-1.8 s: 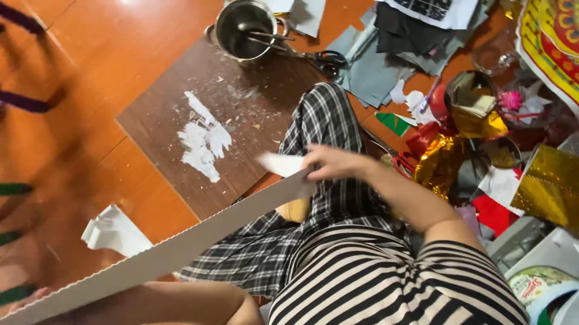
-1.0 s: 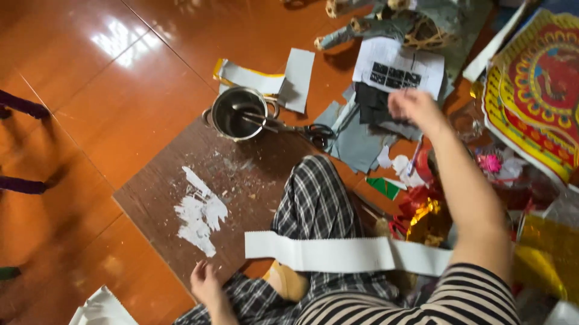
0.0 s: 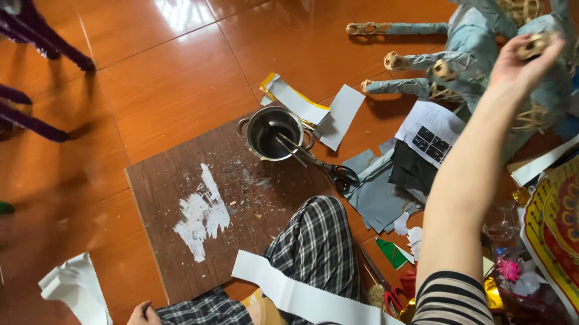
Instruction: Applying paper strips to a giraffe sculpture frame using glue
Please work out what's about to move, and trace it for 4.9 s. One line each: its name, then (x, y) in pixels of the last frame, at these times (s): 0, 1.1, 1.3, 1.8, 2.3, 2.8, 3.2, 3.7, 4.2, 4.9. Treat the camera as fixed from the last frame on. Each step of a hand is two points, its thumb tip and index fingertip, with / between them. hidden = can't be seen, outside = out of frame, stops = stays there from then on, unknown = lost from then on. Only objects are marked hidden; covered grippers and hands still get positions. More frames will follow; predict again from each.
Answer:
bamboo giraffe frame partly covered in grey paper: (547, 68) outside (42, 318) (163, 196) (169, 207) (166, 218) (181, 212) (170, 210) (186, 193) (183, 183)
left hand: (146, 306)/(147, 300) outside outside (149, 284)/(119, 280) (144, 296)/(116, 284) (113, 305)/(104, 289) (124, 302)/(113, 285) (70, 282)/(75, 264) (71, 272)/(72, 255) (146, 286)/(131, 263)
right hand: (556, 39)/(545, 33) (281, 305)/(261, 276) (277, 319)/(244, 260) (249, 231)/(252, 218) (247, 237)/(245, 223) (256, 234)/(252, 222) (256, 237)/(260, 223) (246, 217)/(244, 198) (236, 200)/(232, 184) (268, 216)/(260, 195)

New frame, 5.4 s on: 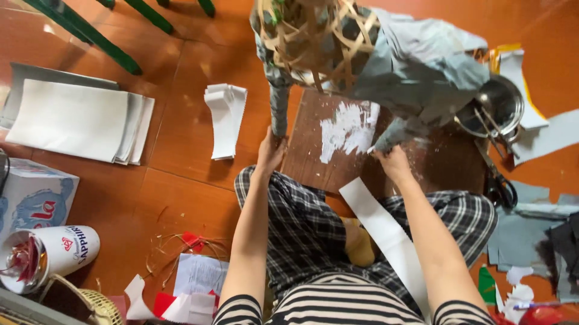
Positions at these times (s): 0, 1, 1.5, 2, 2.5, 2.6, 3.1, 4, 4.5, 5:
bamboo giraffe frame partly covered in grey paper: (371, 59) (372, 88) (375, 103) (364, 100) (369, 107) (371, 108) (372, 102) (380, 74) (364, 109) (372, 100)
left hand: (289, 137)/(282, 129) (283, 148)/(278, 131) (284, 147)/(276, 133) (360, 173)/(353, 154) (379, 201)/(380, 193) (378, 203)/(380, 196) (374, 203)/(379, 190) (290, 118)/(274, 95) (292, 142)/(282, 134) (283, 153)/(264, 134)
right hand: (373, 151)/(382, 144) (379, 164)/(390, 150) (381, 150)/(384, 130) (383, 130)/(382, 132) (397, 125)/(386, 132) (399, 124)/(387, 130) (400, 122)/(389, 130) (377, 143)/(388, 132) (379, 153)/(382, 148) (386, 177)/(402, 156)

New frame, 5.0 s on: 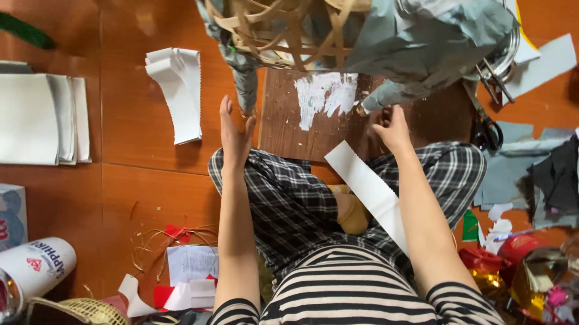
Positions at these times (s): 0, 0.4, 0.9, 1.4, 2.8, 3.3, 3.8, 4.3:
bamboo giraffe frame partly covered in grey paper: (353, 36) (358, 32) (357, 20) (176, 212) stops
white sheet with printed text: (194, 266) (194, 266) (194, 266) (194, 266) (194, 266) (194, 266) (181, 262) (172, 259)
left hand: (255, 116)/(227, 95) (260, 116)/(239, 93) (254, 111)/(243, 96) (233, 136)/(220, 131) (233, 220)/(235, 217) (200, 234)/(195, 238) (206, 230)/(190, 225) (207, 226)/(189, 217)
right hand: (371, 127)/(387, 101) (356, 122)/(364, 102) (349, 113)/(361, 96) (368, 107)/(375, 100) (363, 100)/(364, 97) (357, 91)/(360, 88) (358, 93)/(361, 90) (354, 99)/(357, 96)

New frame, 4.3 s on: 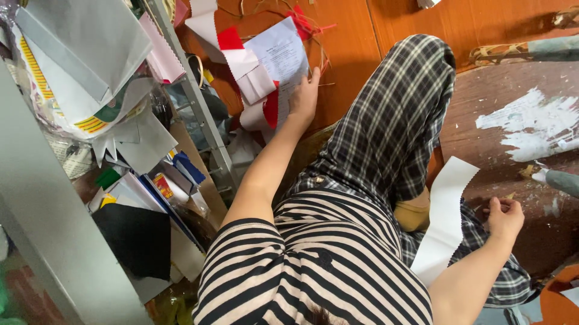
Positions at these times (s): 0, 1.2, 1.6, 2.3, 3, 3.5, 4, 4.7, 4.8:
yellow ribbon: hidden hidden outside outside (357, 34) stops
red and white ribbon bunch: hidden hidden outside outside (419, 87) (423, 93) (435, 106) outside (160, 3)
white sheet with printed text: (279, 65) (301, 65) stops
left hand: (310, 89)/(316, 67) outside outside outside (420, 143)/(422, 143) (367, 76)/(393, 44) (457, 118)/(470, 106) outside outside

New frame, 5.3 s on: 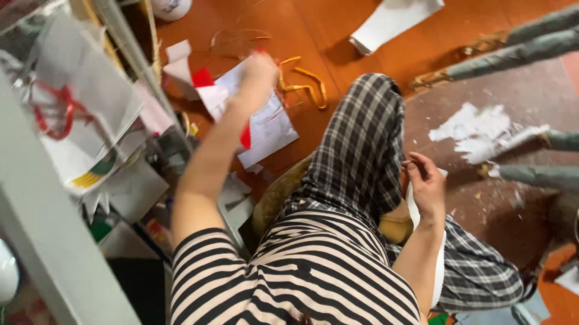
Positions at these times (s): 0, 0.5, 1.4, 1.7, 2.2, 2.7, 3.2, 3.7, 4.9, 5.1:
yellow ribbon: (304, 81) (313, 77) outside outside outside outside outside outside outside outside
left hand: (254, 58)/(252, 61) (344, 93)/(339, 89) outside outside outside outside outside outside outside outside
right hand: (411, 166)/(412, 155) (408, 178)/(410, 167) outside outside outside outside outside outside outside outside

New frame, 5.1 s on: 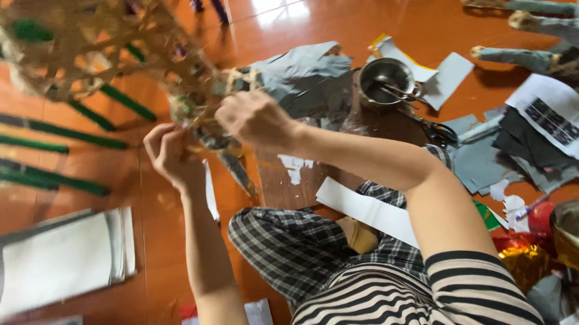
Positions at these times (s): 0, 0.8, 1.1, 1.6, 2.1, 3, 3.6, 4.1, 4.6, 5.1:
yellow ribbon: (206, 149) (230, 178) (228, 158) (255, 129) (245, 122) (292, 133) (311, 183) (205, 205) (205, 196) (206, 186)
red-handled scissors: (485, 251) (485, 251) (485, 251) (485, 251) (485, 251) (485, 251) (485, 251) (485, 251) (468, 266) (512, 241)
left hand: (185, 131)/(189, 137) (209, 135)/(205, 135) (203, 134)/(198, 134) (217, 146)/(217, 142) (197, 139)/(185, 132) (194, 139)/(191, 137) (211, 145)/(216, 153) (189, 199)/(192, 202) unknown
right hand: (231, 111)/(232, 120) (210, 137)/(213, 134) (210, 135)/(211, 125) (208, 149)/(189, 140) (202, 146)/(203, 141) (199, 133)/(190, 136) (241, 169)/(240, 163) (419, 195)/(415, 188) (470, 272)/(473, 261) (503, 242)/(497, 223)

